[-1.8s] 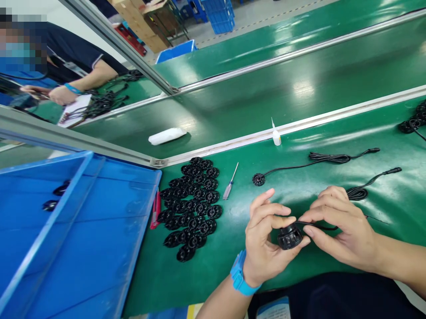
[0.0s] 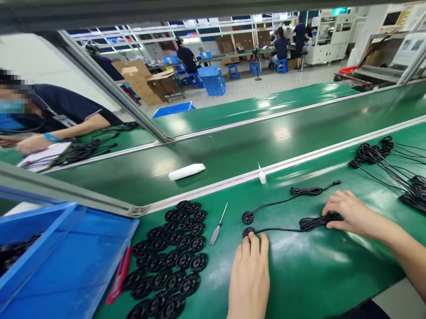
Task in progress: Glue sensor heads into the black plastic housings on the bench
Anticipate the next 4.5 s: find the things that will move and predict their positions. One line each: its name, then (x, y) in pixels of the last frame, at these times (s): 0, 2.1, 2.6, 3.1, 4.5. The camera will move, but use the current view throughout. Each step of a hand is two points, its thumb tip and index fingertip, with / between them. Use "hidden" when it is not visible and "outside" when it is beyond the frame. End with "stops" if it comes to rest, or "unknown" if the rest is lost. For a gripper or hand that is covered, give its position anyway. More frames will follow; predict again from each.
black round sensor housing with bundled cable: (249, 233) (249, 218) (254, 222) stops
black round sensor housing with bundled cable: hidden hidden hidden (297, 236) (287, 249)
right hand: (326, 223)/(325, 216) (350, 164)/(355, 161) unknown

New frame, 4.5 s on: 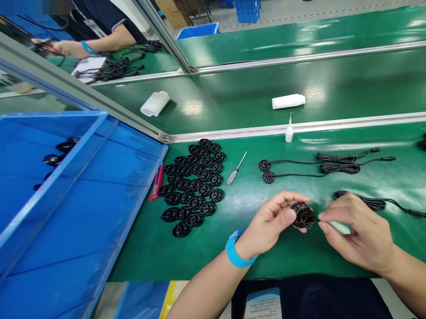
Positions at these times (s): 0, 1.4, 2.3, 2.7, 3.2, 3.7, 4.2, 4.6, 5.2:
black round sensor housing with bundled cable: (303, 215) (302, 214) (301, 207) (300, 204) (301, 204) (297, 202) stops
left hand: (296, 213)/(307, 201) (299, 204)/(308, 204) (307, 217)/(308, 192) (309, 219)/(307, 189) (309, 221)/(306, 189) (307, 218)/(301, 186) (305, 217)/(305, 188) (306, 215)/(304, 187) (302, 214)/(304, 193)
right hand: (323, 222)/(320, 222) (307, 232)/(304, 214) (316, 216)/(318, 218) (317, 216)/(315, 216) (317, 211)/(317, 212) (316, 211)/(316, 216) (314, 211)/(315, 213) (313, 210)/(315, 211) (312, 212)/(314, 215)

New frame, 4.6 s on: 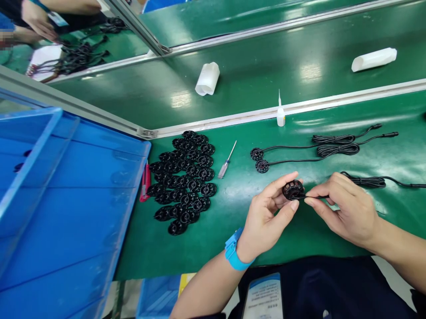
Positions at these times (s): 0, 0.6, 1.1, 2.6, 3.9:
left hand: (301, 205)/(298, 174) (297, 204)/(299, 181) (295, 204)/(297, 188) (298, 205)/(296, 178) (299, 202)/(294, 182)
right hand: (309, 199)/(311, 200) (308, 201)/(311, 204) (305, 206)/(308, 208) (304, 201)/(304, 198) (324, 187)/(324, 171)

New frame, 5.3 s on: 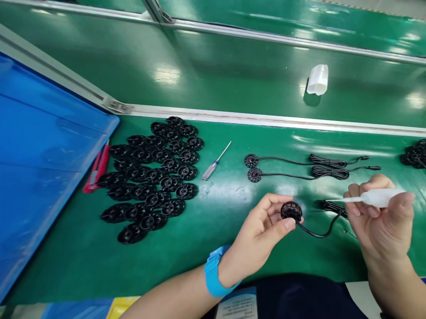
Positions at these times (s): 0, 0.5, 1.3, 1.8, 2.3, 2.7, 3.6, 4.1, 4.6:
small white glue bottle with nozzle: (379, 198) (383, 218) (374, 237) (376, 236) (382, 226) (388, 216) (383, 204) (380, 198) (300, 128)
left hand: (298, 220)/(293, 204) (296, 220)/(290, 204) (295, 220)/(290, 203) (295, 220)/(290, 203) (296, 218)/(291, 203) (297, 211)/(291, 200) (295, 219)/(291, 203) (295, 217)/(291, 203) (296, 215)/(289, 200)
right hand: (409, 195)/(368, 193) (398, 222)/(382, 211) (358, 245)/(367, 227) (358, 245)/(367, 225) (387, 231)/(380, 219) (398, 214)/(390, 212) unknown

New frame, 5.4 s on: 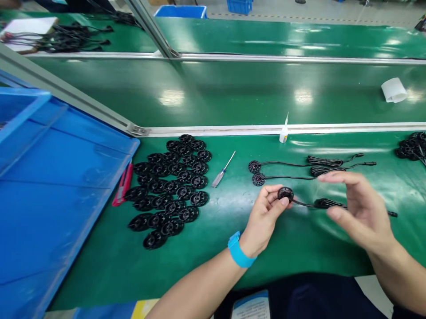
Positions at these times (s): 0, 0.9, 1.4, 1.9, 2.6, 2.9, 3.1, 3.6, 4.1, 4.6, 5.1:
black round sensor housing with bundled cable: (286, 195) (287, 207) (287, 212) (286, 217) (290, 232) (291, 231) (293, 226) (292, 213) (290, 211) (285, 211) (282, 203)
left hand: (293, 201)/(285, 191) (295, 216)/(286, 202) (295, 223)/(284, 209) (294, 228)/(284, 212) (298, 245)/(288, 227) (305, 250)/(290, 226) (307, 249)/(293, 218) (305, 228)/(296, 198) (305, 231)/(293, 197) (297, 225)/(292, 197) (291, 215)/(286, 190)
right hand: (323, 210)/(327, 182) (301, 217)/(299, 217) (300, 223)/(300, 220) (302, 229)/(303, 225) (306, 239)/(308, 244) (305, 240)/(308, 243) (308, 236)/(315, 241) (307, 222)/(311, 229) (306, 225)/(304, 227) (298, 223)/(293, 217) (295, 223)/(285, 204)

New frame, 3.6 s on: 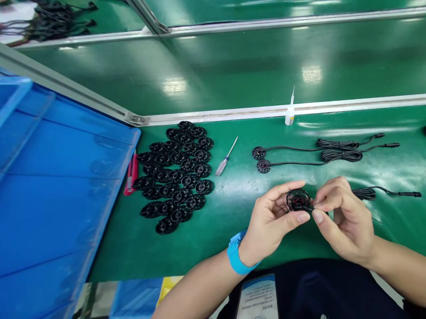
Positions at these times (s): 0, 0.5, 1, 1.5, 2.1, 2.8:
black round sensor housing with bundled cable: (299, 201) (297, 199) (291, 199) (288, 190) (283, 191) (287, 194)
left hand: (314, 218)/(304, 185) (314, 221)/(300, 184) (304, 214)/(299, 184) (297, 203)/(293, 176) (293, 204)/(288, 177) (296, 205)/(293, 182)
right hand: (316, 211)/(320, 219) (314, 213)/(312, 216) (305, 211)/(301, 205) (302, 210)/(291, 192) (293, 224)/(290, 192) (303, 215)/(291, 194)

